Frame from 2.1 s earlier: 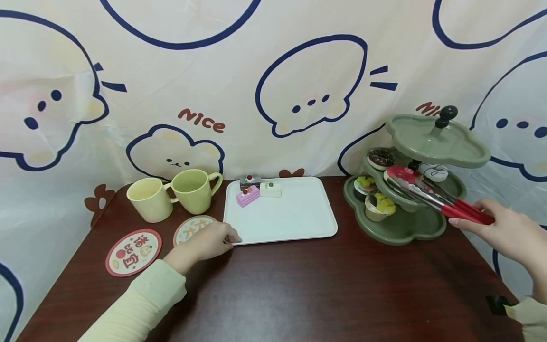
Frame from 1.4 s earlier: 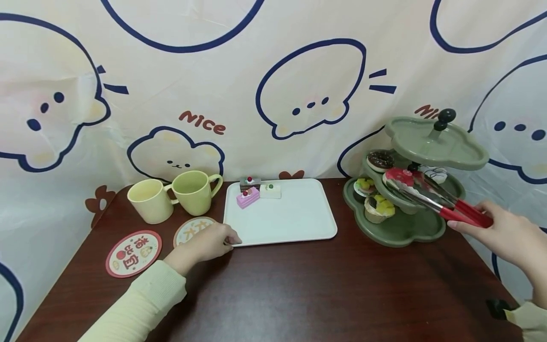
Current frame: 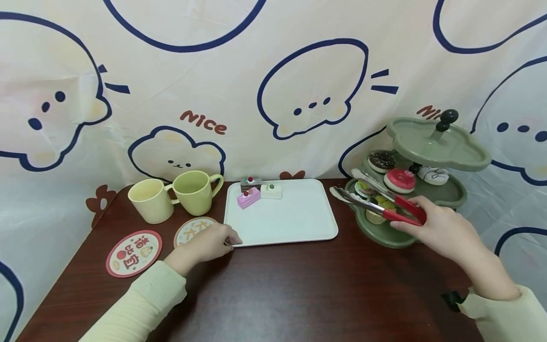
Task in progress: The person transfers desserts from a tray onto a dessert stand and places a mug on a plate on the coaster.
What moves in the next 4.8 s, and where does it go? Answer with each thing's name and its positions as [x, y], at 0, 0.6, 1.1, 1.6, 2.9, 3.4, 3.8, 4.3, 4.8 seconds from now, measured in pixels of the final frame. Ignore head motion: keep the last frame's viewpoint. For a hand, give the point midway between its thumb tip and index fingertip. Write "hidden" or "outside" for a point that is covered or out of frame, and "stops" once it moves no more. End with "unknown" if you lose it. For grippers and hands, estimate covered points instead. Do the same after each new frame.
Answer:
metal tongs with red handle: [382, 199] [336, 206] [313, 203] [305, 198] [293, 199] [295, 198] [302, 200] [310, 199] [325, 194]
white cake slice: [272, 191] [272, 191] [272, 191] [272, 191] [270, 191] [272, 190] [277, 189] [283, 189] [292, 181]
right hand: [394, 213] [349, 215] [327, 214] [318, 209] [304, 209] [306, 208] [312, 209] [321, 206] [336, 200]

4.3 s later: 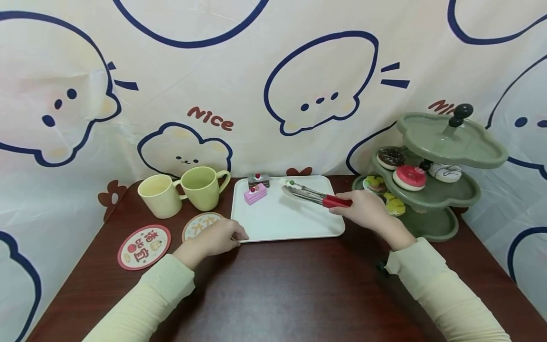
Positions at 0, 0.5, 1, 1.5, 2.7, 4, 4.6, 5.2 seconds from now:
metal tongs with red handle: [317, 196] [332, 191] [362, 173] [404, 155] hidden [470, 140] [461, 125] [395, 145]
white cake slice: [290, 186] [298, 178] [322, 157] [357, 134] hidden [428, 128] stops
right hand: [328, 203] [343, 197] [375, 181] [420, 162] unknown

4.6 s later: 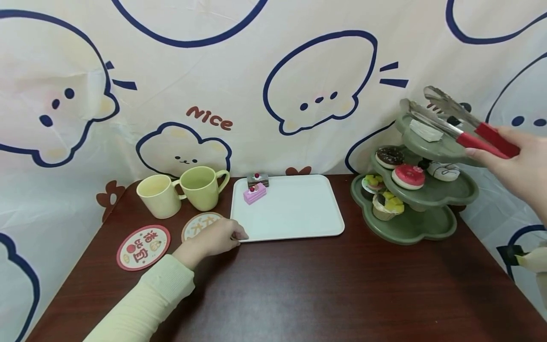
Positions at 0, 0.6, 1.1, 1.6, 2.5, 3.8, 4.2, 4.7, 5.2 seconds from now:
metal tongs with red handle: [460, 124] [394, 144] [352, 161] [318, 181] [290, 194] [275, 200] [274, 201] [284, 198] [296, 200]
pink cake slice: [255, 194] [255, 194] [255, 194] [255, 194] [255, 194] [247, 198] [245, 199] [256, 194] [267, 193]
right hand: [481, 136] [408, 152] [363, 169] [328, 186] [298, 197] [284, 203] [283, 204] [293, 203] [307, 205]

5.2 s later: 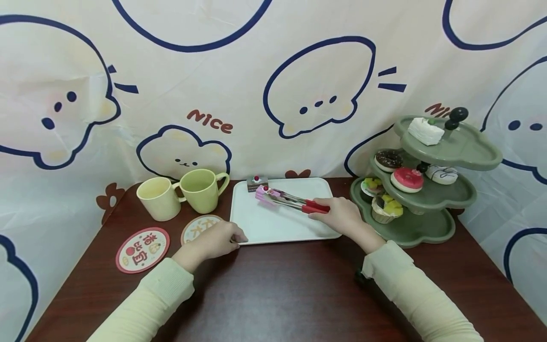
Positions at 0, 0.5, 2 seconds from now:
metal tongs with red handle: [296, 202] [313, 202] [378, 191]
pink cake slice: [267, 196] [280, 194] [335, 180]
right hand: [306, 208] [324, 207] [392, 198]

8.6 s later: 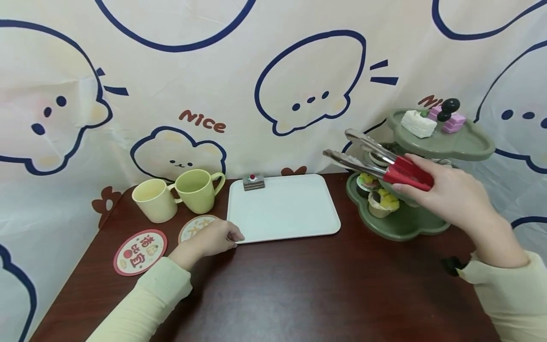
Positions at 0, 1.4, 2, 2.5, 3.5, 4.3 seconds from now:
metal tongs with red handle: [380, 163] [283, 185] [276, 187] [277, 188] [289, 187] [312, 191]
chocolate cake slice: [254, 182] [254, 182] [254, 182] [250, 184] [258, 180] [276, 182]
right hand: [397, 171] [294, 188] [284, 190] [287, 193] [301, 191] [326, 197]

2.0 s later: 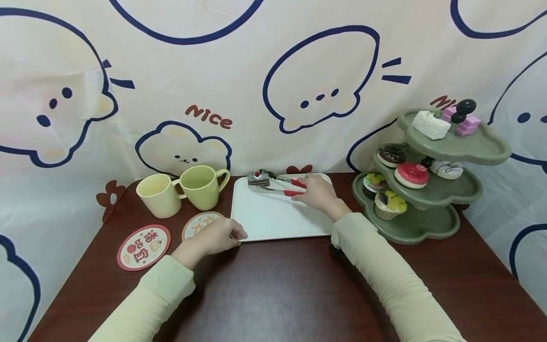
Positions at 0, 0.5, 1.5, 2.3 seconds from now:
metal tongs with red handle: [281, 185] [282, 187] [295, 186] [319, 191]
chocolate cake slice: [258, 180] [255, 182] [263, 179] [282, 181]
right hand: [289, 189] [292, 192] [307, 190] [332, 197]

